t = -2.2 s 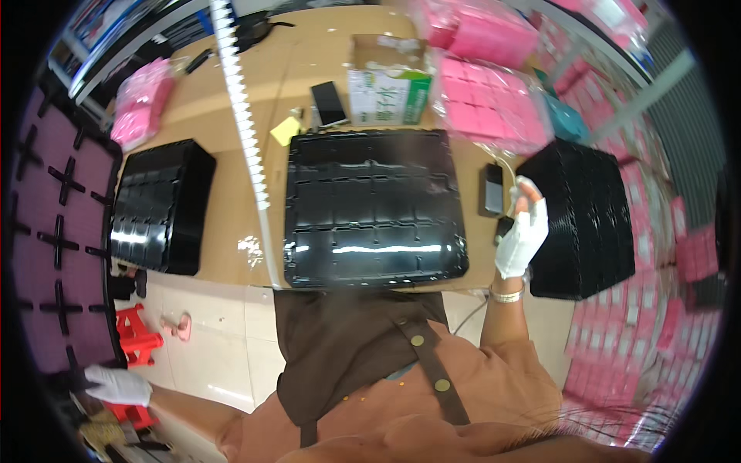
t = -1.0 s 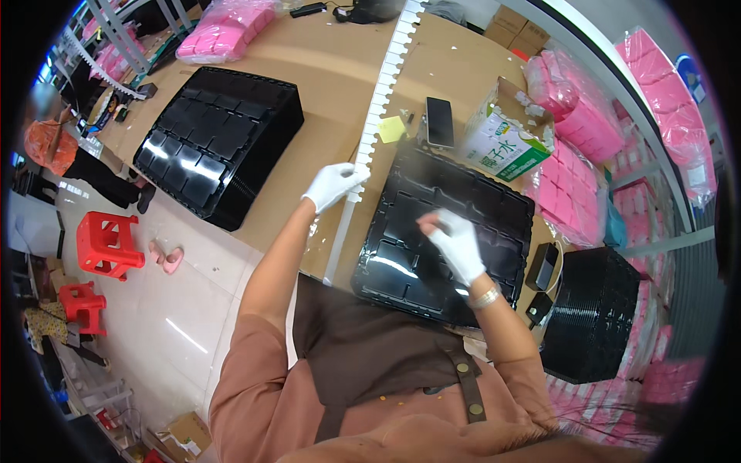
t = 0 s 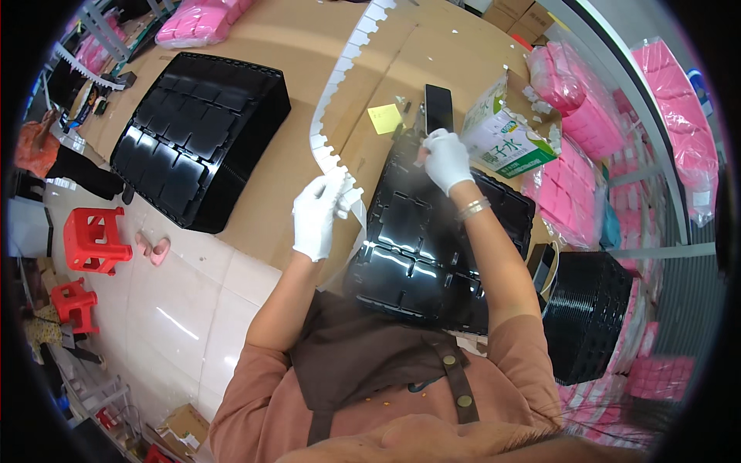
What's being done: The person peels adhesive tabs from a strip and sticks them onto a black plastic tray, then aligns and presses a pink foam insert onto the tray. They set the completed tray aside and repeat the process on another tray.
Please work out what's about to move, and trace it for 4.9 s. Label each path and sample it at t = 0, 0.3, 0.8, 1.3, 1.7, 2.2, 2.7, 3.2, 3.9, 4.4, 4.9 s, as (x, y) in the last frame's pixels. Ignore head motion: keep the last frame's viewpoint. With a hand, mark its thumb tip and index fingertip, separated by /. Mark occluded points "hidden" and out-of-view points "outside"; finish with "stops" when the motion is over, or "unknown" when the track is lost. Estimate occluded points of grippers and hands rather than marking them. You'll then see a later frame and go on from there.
white adhesive tab strip: (317, 133) (331, 137) (370, 161) (339, 166) (389, 160) (405, 142) (426, 155) (387, 160) (370, 144) (356, 139) (372, 145)
small white adhesive tab: (393, 183) (402, 174) (417, 161) stops
small white adhesive tab: hidden hidden (396, 225) (375, 285) stops
small white adhesive tab: hidden hidden hidden hidden (400, 220) (517, 212) stops
small white adhesive tab: hidden hidden hidden hidden hidden hidden (418, 217) (488, 271) (484, 316) stops
left hand: (338, 176)/(343, 174) (352, 188)/(358, 189) (369, 179)/(379, 178) (345, 192)/(352, 190) (389, 191)/(394, 190) (395, 179)/(397, 179) (419, 203)/(417, 198) (379, 187)/(386, 181) (358, 186)/(365, 181) (343, 194)/(346, 191) (361, 194)/(365, 190)
right hand: (423, 155)/(424, 156) (403, 168)/(415, 151) (401, 228)/(409, 221) (373, 269)/(379, 251) (401, 223)/(404, 219) (516, 213)/(521, 212) (422, 225)/(423, 217) (493, 276)/(499, 271) (494, 317)/(494, 316) (488, 317)/(500, 307) (484, 311)/(493, 305)

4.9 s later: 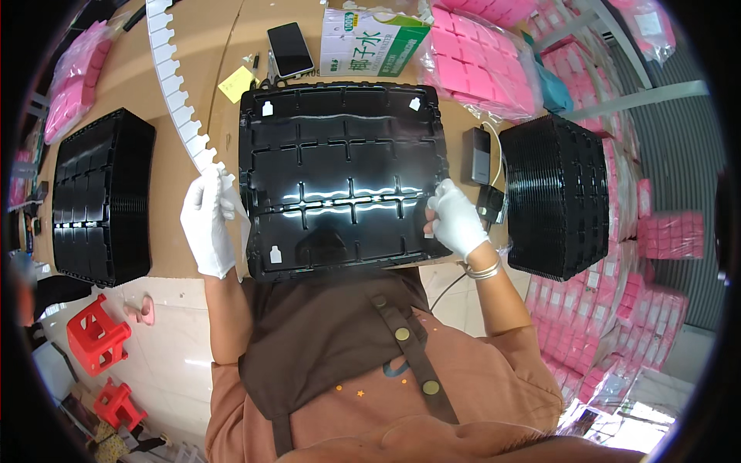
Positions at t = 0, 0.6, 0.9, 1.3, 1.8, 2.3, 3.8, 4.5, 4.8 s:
white adhesive tab strip: (189, 127) (176, 132) (180, 122) (177, 114) (185, 115) (195, 117) (194, 99) stops
small white adhesive tab: (428, 235) (435, 240) (429, 125) hidden hidden hidden hidden hidden hidden
left hand: (210, 176)/(220, 168) (198, 185)/(208, 177) (203, 175)/(212, 169) (206, 178)/(215, 174) (212, 176)/(222, 171) (206, 192)/(211, 183) (254, 224)/(253, 211) (226, 229)/(213, 217) (193, 240)/(183, 228)
right hand: (430, 230)/(436, 220) (443, 222)/(445, 224) (440, 120)/(436, 122) (427, 105)/(424, 105) (430, 98)/(430, 100) (283, 104)/(289, 103) (296, 243)/(295, 242) (407, 0)/outside (460, 72)/(466, 69)

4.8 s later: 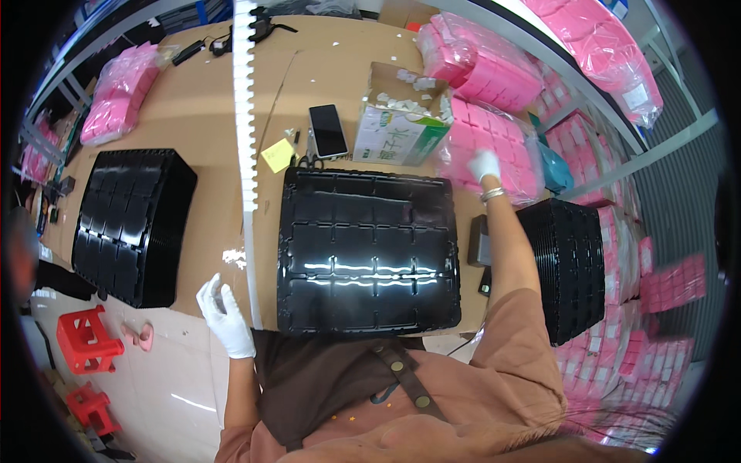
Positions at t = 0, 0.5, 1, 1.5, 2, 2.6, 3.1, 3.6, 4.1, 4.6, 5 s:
black plastic tray: (369, 250) (369, 250) (369, 250) (369, 250) (369, 250) (369, 250) (369, 250) (369, 250) (369, 250) (369, 252) (55, 274)
pink foam insert: (492, 148) (487, 145) (370, 220) (369, 241) (367, 250) (369, 251) (369, 251) (369, 251) (369, 251) (368, 246) (52, 270)
left hand: (225, 289)/(217, 277) (282, 266)/(289, 260) (311, 258)/(323, 258) (304, 284)/(279, 254) (299, 300)/(278, 270) (361, 235)/(350, 201) (320, 220)/(311, 200) (319, 257)/(312, 223) (303, 337)/(307, 327) (277, 285)/(264, 279) unknown
right hand: (469, 160)/(474, 156) (498, 152)/(496, 159) (436, 242)/(448, 232) (443, 271)/(447, 275) (442, 287)/(444, 291) (389, 237)/(409, 200) (406, 244)/(426, 215) (429, 250)/(434, 220) (441, 331)/(440, 322) (464, 287)/(464, 286) (472, 298)/(454, 266)

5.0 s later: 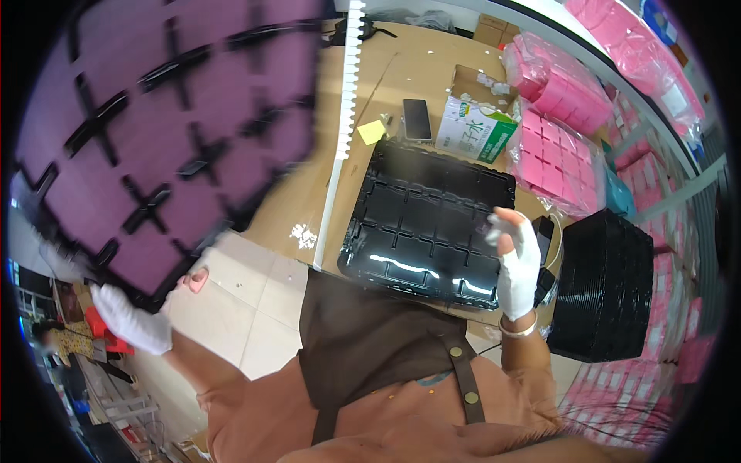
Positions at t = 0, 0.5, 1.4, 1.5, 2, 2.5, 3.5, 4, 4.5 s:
white adhesive tab strip: (345, 133) (345, 133) (337, 115) (345, 112) (311, 121) (321, 122) (345, 140) (374, 125) (374, 121)
black plastic tray: (162, 139) (223, 143) stops
small white adhesive tab: hidden hidden hidden (365, 174) (401, 154) (398, 155) (393, 156) stops
small white adhesive tab: hidden hidden hidden hidden hidden hidden hidden (379, 155) (501, 191)
left hand: (114, 275)/(108, 260) (239, 174)/(237, 169) (316, 165)/(313, 160) (360, 156)/(359, 160) (330, 147)/(332, 151) (336, 154)/(341, 157) (347, 141)/(353, 146) (372, 130)/(378, 136) (375, 131)/(379, 138)
right hand: (513, 239)/(503, 218) (589, 415)/(585, 423) (359, 168)/(359, 169) (368, 175)/(368, 176) (405, 154)/(406, 153) (368, 158)/(375, 153) (367, 252)/(369, 243) (384, 160)/(389, 157) (501, 191)/(505, 188)

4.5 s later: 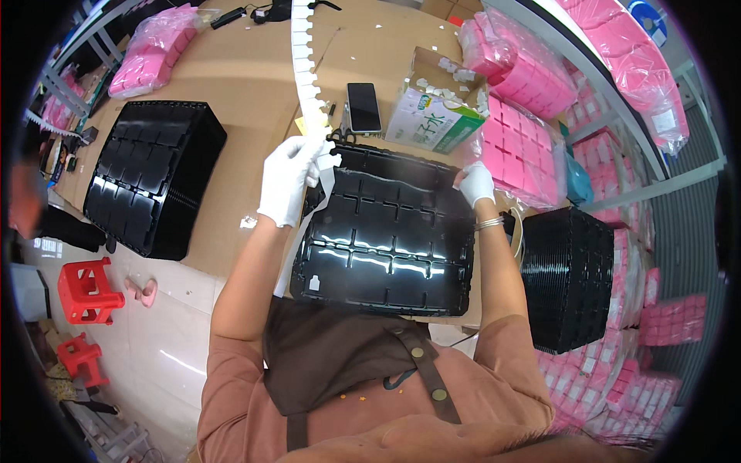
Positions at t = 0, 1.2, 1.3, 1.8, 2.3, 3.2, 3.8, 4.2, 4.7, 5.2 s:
white adhesive tab strip: (315, 127) (304, 138) (306, 135) (277, 167) stops
small white adhesive tab: (314, 282) (314, 282) (314, 282) (314, 282) (314, 282) (314, 282) (314, 282) (314, 282) (315, 283) (327, 272)
small white adhesive tab: (456, 185) (456, 183) (456, 183) (456, 183) (457, 185) (355, 170) hidden hidden hidden hidden
small white adhesive tab: hidden (448, 295) (447, 296) (462, 272) hidden hidden hidden hidden hidden hidden
left hand: (316, 140)/(321, 147) (303, 141)/(309, 142) (305, 139)/(312, 139) (272, 174)/(261, 157) (288, 261)/(293, 253) (298, 263)/(302, 256) (305, 263)/(309, 256) (301, 261)/(307, 253) stops
right hand: (456, 184)/(460, 181) (455, 285)/(457, 282) (454, 289)/(454, 287) (473, 264)/(470, 262) (459, 180)/(460, 179) (368, 159)/(365, 161) (351, 153)/(351, 154) (337, 267)/(333, 270) (332, 276)/(328, 275) (341, 258)/(339, 259)

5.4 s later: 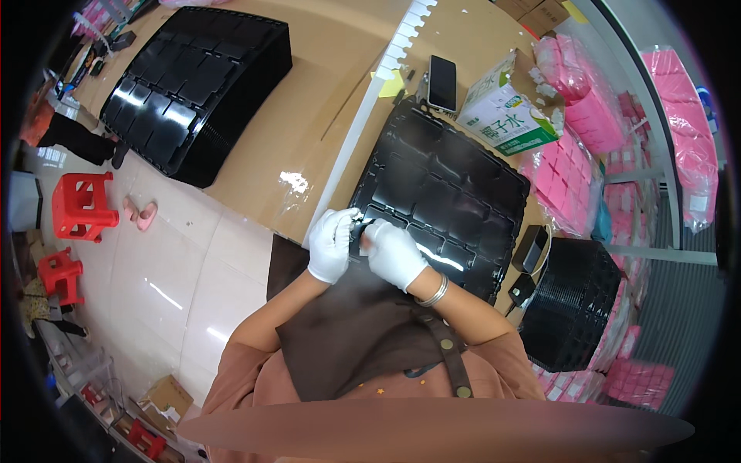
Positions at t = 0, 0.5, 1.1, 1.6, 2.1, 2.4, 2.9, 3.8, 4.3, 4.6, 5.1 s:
pink foam insert: (563, 177) (563, 177) (563, 177) (568, 172) (493, 190) (450, 195) (447, 209) stops
left hand: (347, 218)/(354, 212) (347, 218)/(354, 212) (337, 219)/(344, 213) (344, 214)/(350, 206) (428, 194)/(429, 201) (393, 175)/(393, 187) (366, 232)/(352, 182) (408, 203)/(410, 168) (421, 157)/(419, 125) (412, 161)/(410, 148) (371, 235)/(390, 210)
right hand: (373, 243)/(370, 242) (388, 236)/(389, 236) (555, 106)/(556, 105) (552, 176)/(551, 179) (463, 229)/(469, 222) (490, 251)/(496, 255) (484, 278)/(480, 288) (503, 235)/(524, 225) (478, 198)/(507, 181) (477, 207)/(502, 192) (467, 283)/(476, 259)

